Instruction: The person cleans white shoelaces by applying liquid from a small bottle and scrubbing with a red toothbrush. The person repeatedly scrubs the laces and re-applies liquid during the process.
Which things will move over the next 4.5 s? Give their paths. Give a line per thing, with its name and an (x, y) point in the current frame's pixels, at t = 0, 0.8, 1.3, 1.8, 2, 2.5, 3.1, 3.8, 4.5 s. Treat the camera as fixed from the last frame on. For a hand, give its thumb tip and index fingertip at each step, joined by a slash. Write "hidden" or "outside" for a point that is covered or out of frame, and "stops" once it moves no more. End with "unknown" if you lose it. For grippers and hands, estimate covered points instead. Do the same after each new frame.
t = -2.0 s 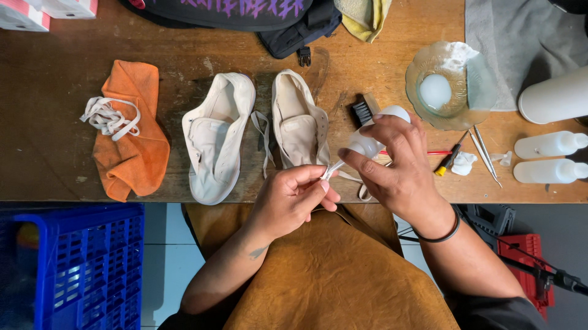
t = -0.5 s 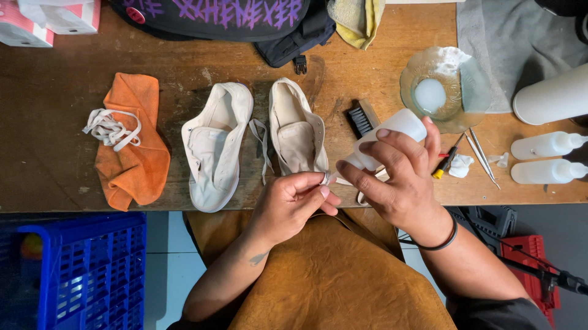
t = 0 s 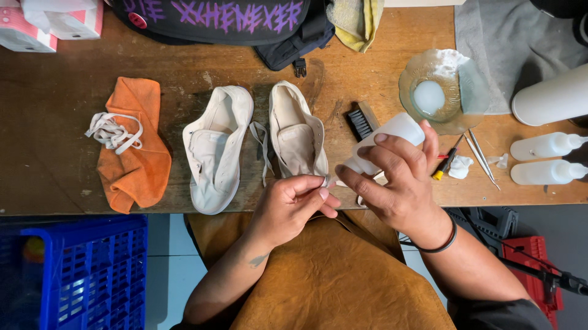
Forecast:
small translucent squeeze bottle: (386, 142) (386, 140) (387, 140) (388, 137) (387, 138) (348, 126) (337, 124) stops
right hand: (358, 168)/(340, 174) (356, 168)/(341, 172) (356, 169)/(341, 173) (357, 160)/(343, 167) (358, 162)/(340, 169) (343, 137)/(346, 117) (358, 129)/(365, 120) (334, 182)/(337, 185) (343, 185)/(343, 191)

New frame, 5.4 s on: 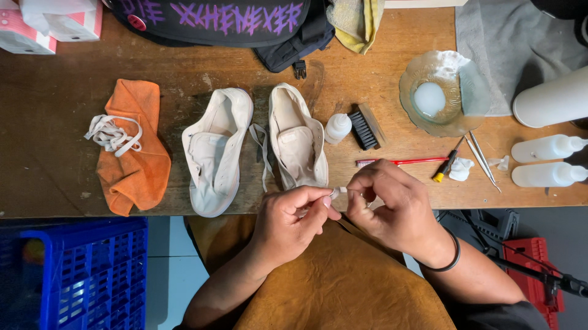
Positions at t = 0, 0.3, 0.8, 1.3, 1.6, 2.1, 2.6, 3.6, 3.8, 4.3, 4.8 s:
right hand: (348, 188)/(351, 197) (338, 191)/(341, 196) (339, 190)/(342, 196) (344, 186)/(347, 194) (350, 182)/(353, 189) (340, 184)/(343, 193) (341, 185)/(344, 193) (345, 185)/(349, 194) (343, 184)/(346, 193) (403, 178)/(429, 199) (348, 197)/(347, 198)

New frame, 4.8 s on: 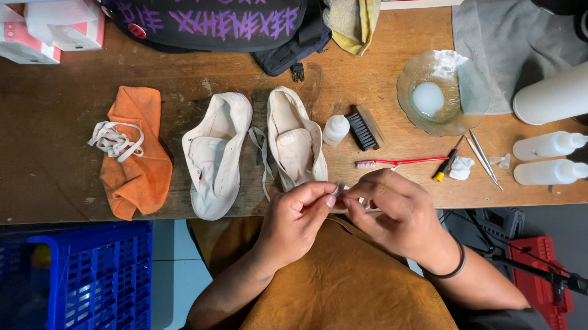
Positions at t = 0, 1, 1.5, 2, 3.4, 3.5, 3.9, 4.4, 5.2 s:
red toothbrush: (402, 162) (402, 162) (402, 162) (398, 160) (379, 178) (382, 175) (374, 184) (369, 185) (380, 189)
left hand: (334, 200)/(340, 188) (330, 200)/(342, 184) (331, 201)/(344, 187) (323, 197)/(332, 181) (332, 212)/(346, 180) (333, 211)/(346, 178) (337, 220)/(353, 178) (332, 225)/(353, 178) (324, 211)/(344, 193)
right hand: (345, 198)/(344, 199) (347, 192)/(350, 195) (395, 154)/(394, 161) (413, 159)/(410, 154) (393, 151)/(403, 177) (396, 147)/(407, 175) (388, 156)/(398, 183) (382, 156)/(391, 184) (357, 197)/(343, 177)

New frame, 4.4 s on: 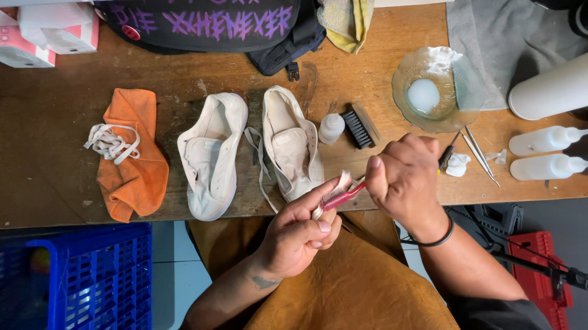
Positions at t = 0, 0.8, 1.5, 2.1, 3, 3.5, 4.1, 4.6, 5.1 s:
white shoelace: (331, 195) (336, 200) (344, 218) (339, 217) (338, 223) (337, 224) (339, 222) (336, 219) (340, 218)
red toothbrush: (363, 185) (374, 188) (362, 185) (365, 199) (374, 184) (362, 206) (359, 215) (385, 180) (363, 211)
left hand: (328, 225)/(348, 178) (320, 211)/(339, 193) (342, 238)/(354, 240) (340, 230)/(350, 235) (331, 234)/(339, 236) (329, 232)/(340, 236) (331, 238)/(330, 237) (329, 232)/(344, 231) (332, 239)/(348, 229)
right hand: (376, 155)/(386, 183) (352, 197)/(338, 177) (341, 195)/(345, 193) (368, 166)/(387, 188) (382, 148)/(397, 173) (365, 172)/(382, 190) (364, 178)/(383, 196) (402, 145)/(417, 171) (371, 177)/(386, 188)

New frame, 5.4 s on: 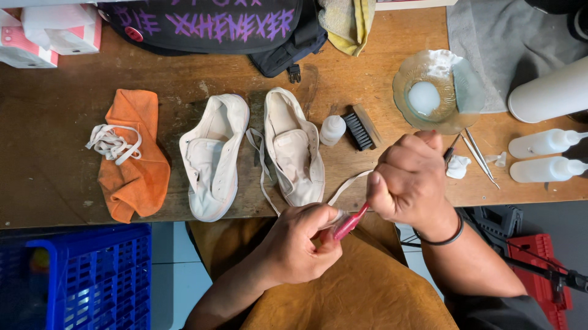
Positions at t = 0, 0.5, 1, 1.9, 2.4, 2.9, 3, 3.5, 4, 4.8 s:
white shoelace: (337, 218) (336, 215) (331, 212) (339, 215) (345, 218) (341, 226) (343, 223) (330, 230) (321, 216) (334, 212)
red toothbrush: (365, 208) (363, 203) (377, 179) (402, 180) (369, 211) (379, 185) (372, 213) (373, 189) (391, 240) (376, 242)
left hand: (327, 237)/(324, 236) (331, 236)/(348, 224) (329, 231)/(339, 222) (336, 228)/(346, 227) (342, 236)/(349, 245) (338, 246)/(339, 261) (338, 245)/(343, 260) (326, 252)/(306, 263) (304, 244)/(317, 258) (327, 223)/(337, 227)
right hand: (373, 172)/(388, 187) (374, 168)/(385, 182) (394, 144)/(407, 167) (418, 141)/(422, 169) (377, 176)/(385, 184) (393, 147)/(398, 171) (379, 171)/(387, 189) (386, 154)/(393, 175) (375, 195)/(371, 202) (349, 207)/(354, 209)

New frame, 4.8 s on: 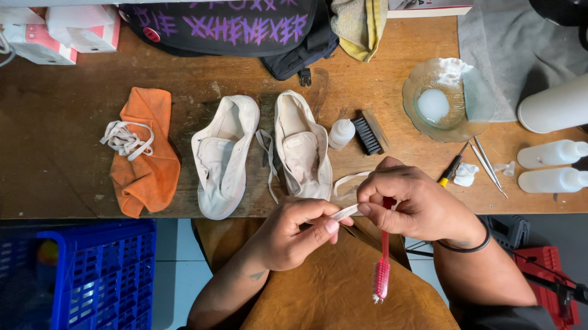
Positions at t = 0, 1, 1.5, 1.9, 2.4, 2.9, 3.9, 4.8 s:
white shoelace: (344, 214) (330, 215) (329, 215) (331, 212) (327, 209) (327, 212) (323, 201) (325, 201)
red toothbrush: (385, 245) (379, 180) (377, 184) (364, 194) (378, 174) (367, 182) (375, 164) (373, 161)
left hand: (336, 224)/(346, 229) (341, 229)/(354, 215) (338, 228)/(342, 229) (339, 237)/(357, 201) (335, 239)/(354, 190) (340, 245)/(355, 189) (332, 238)/(348, 181) (335, 240)/(355, 183)
right hand: (359, 210)/(364, 211) (387, 147)/(400, 168) (390, 149)/(400, 171) (371, 159)/(387, 178) (392, 144)/(401, 163) (380, 147)/(396, 169) (391, 134)/(399, 153) (389, 131)/(395, 151)

